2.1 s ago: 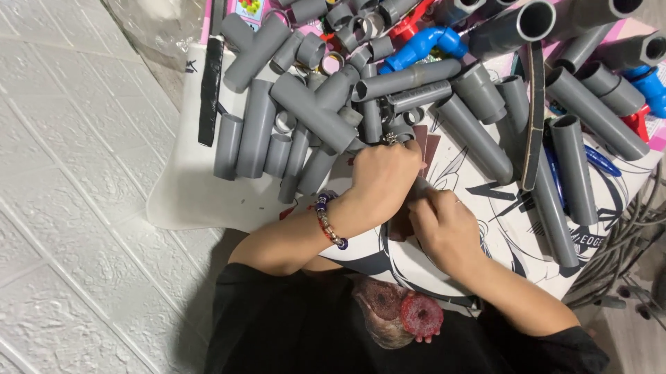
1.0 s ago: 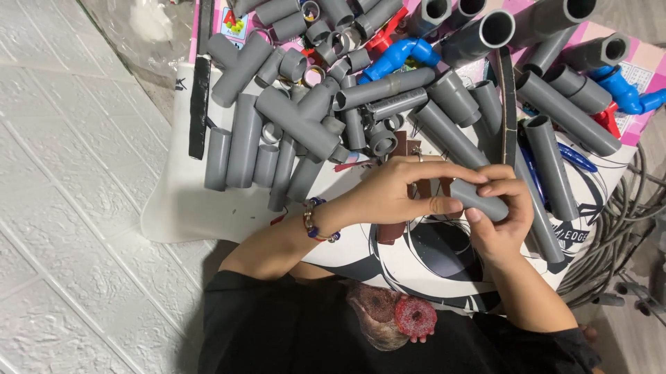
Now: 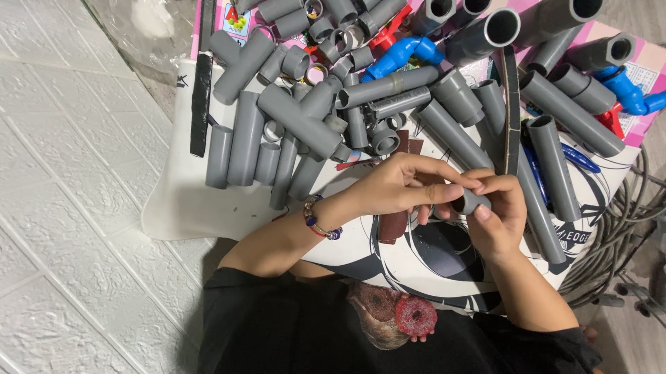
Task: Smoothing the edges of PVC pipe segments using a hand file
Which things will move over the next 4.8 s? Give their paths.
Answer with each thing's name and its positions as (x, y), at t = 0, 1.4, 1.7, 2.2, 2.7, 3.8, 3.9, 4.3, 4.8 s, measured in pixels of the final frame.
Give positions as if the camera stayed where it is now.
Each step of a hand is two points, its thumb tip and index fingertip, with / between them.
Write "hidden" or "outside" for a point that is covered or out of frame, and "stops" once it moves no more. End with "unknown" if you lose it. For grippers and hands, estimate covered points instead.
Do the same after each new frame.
short gray PVC pipe segment: (471, 203) (424, 204) (425, 202) (424, 207) (427, 211) (426, 197) (424, 192) (430, 189) (420, 202)
left hand: (458, 190)/(474, 185) (412, 166)/(408, 145) (413, 168)/(407, 146) (414, 169)/(406, 150) (414, 167)/(405, 151) (410, 171)/(403, 151) (410, 168)/(404, 152) (411, 151)/(403, 150) (409, 152)/(404, 151)
right hand: (479, 208)/(482, 196) (406, 201)/(418, 192) (408, 199)/(421, 195) (407, 203)/(421, 200) (406, 207)/(416, 201) (412, 189)/(414, 189) (412, 193)/(415, 185) (417, 184)/(416, 185) (401, 197)/(399, 198)

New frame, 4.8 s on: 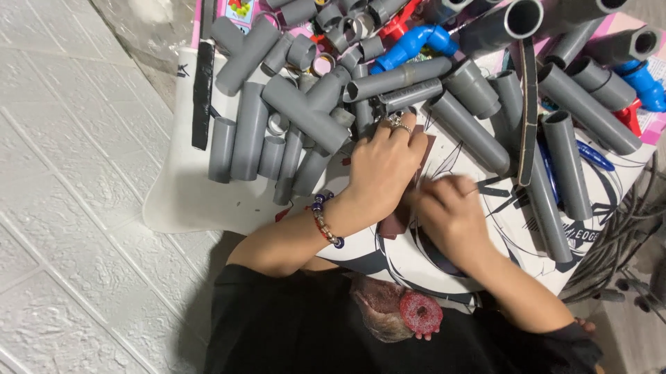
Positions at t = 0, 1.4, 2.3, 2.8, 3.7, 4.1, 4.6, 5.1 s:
short gray PVC pipe segment: (429, 199) (476, 208) (490, 200) (481, 199) (491, 208) (486, 215) (495, 216) (469, 190)
left hand: (418, 147)/(414, 146) (474, 196)/(483, 192) (486, 221)/(505, 176) (474, 214)/(506, 176) (480, 208)/(503, 180) (476, 210)/(490, 191) (487, 224)/(512, 198) (463, 173)/(458, 172)
right hand: (409, 194)/(406, 194) (492, 217)/(473, 189) (514, 206)/(494, 182) (500, 207)/(487, 183) (471, 211)/(509, 215) (464, 217)/(497, 232) (464, 208)/(501, 219) (452, 187)/(469, 170)

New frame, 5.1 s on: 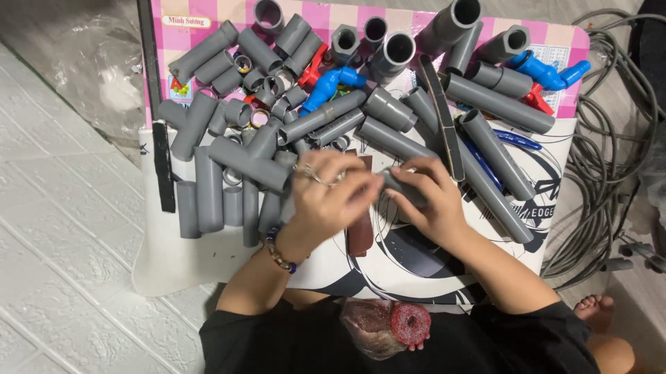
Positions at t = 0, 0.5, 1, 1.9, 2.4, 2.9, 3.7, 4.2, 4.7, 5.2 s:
short gray PVC pipe segment: (404, 189) (391, 193) (384, 207) (377, 204) (382, 202) (381, 198) (380, 192) (378, 195) (386, 187) (385, 189)
left hand: (381, 175)/(375, 175) (359, 167)/(358, 115) (368, 166)/(361, 116) (373, 196)/(325, 120) (379, 166)/(360, 106) (372, 176)/(360, 107) stops
right hand: (391, 190)/(397, 172) (382, 195)/(390, 187) (377, 218)/(378, 207) (377, 214)/(376, 198) (381, 210)/(373, 187) (380, 205)/(378, 190) (383, 204)/(374, 195) (380, 207)/(372, 195) (383, 205)/(381, 199) (387, 203)/(372, 186)

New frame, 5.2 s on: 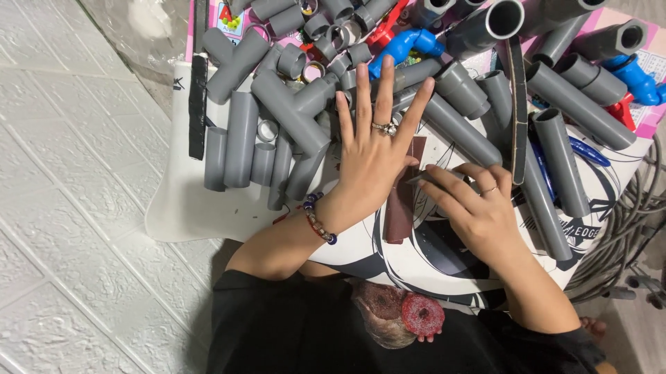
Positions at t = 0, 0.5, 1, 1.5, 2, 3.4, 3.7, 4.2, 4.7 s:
short gray PVC pipe segment: (437, 183) (436, 175) (442, 185) (432, 175) (432, 184) (436, 176) (433, 180) (469, 177) (464, 184)
left hand: (416, 161)/(431, 82) (419, 159)/(430, 82) (418, 161)/(429, 83) (416, 158)/(429, 85) (416, 162)/(428, 85) (411, 152)/(430, 85) (418, 163)/(428, 85) (437, 180)/(440, 110) (431, 180)/(440, 113)
right hand: (435, 198)/(424, 177) (435, 188)/(422, 170) (442, 201)/(423, 177) (440, 190)/(421, 169) (441, 198)/(427, 180) (435, 190)/(435, 185) (434, 194)/(433, 183) (469, 187)/(477, 164) (454, 187)/(456, 163)

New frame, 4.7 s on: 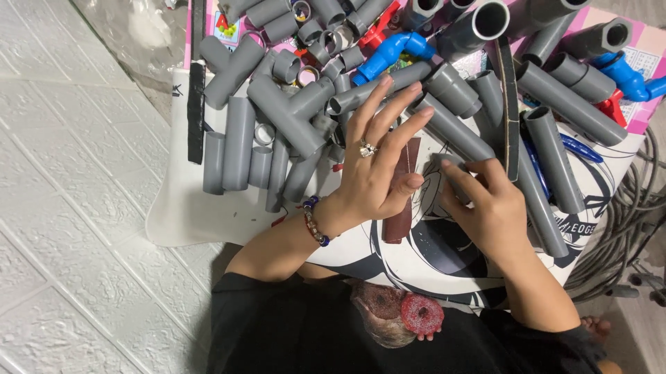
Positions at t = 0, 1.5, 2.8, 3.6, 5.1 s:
short gray PVC pipe segment: (458, 181) (472, 194) (465, 207) (459, 226) (472, 201)
left hand: (422, 176)/(429, 111) (449, 202)/(474, 160) (467, 208)/(470, 182) (457, 245)/(475, 217) (464, 222)/(462, 201)
right hand: (449, 184)/(450, 161) (461, 198)/(494, 185) (452, 211)/(483, 200) (446, 231)/(486, 229) (459, 203)/(491, 196)

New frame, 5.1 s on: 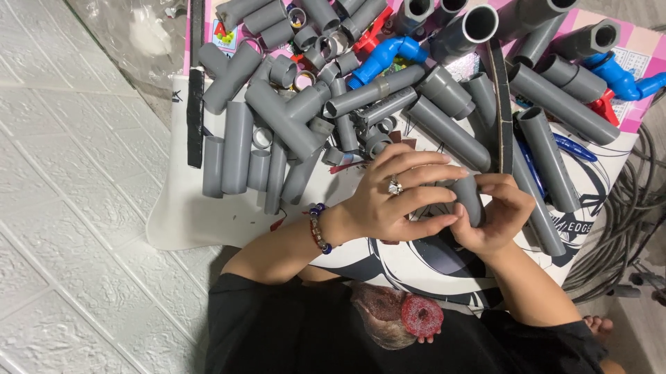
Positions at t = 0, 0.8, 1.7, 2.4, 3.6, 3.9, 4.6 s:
short gray PVC pipe segment: (467, 199) (469, 199) (471, 199) (467, 201) (467, 199) (450, 187) (415, 197)
left hand: (459, 220)/(457, 199) (455, 248)/(480, 222) (448, 251)/(472, 205) (447, 253)/(471, 199) (445, 242)/(462, 180) (447, 214)/(446, 140) (394, 135)/(423, 94)
right hand: (455, 203)/(488, 195) (454, 201)/(484, 190) (454, 198)/(487, 190) (449, 199)/(483, 192) (450, 197)/(478, 184) (438, 194)/(450, 168) (411, 197)/(420, 182)

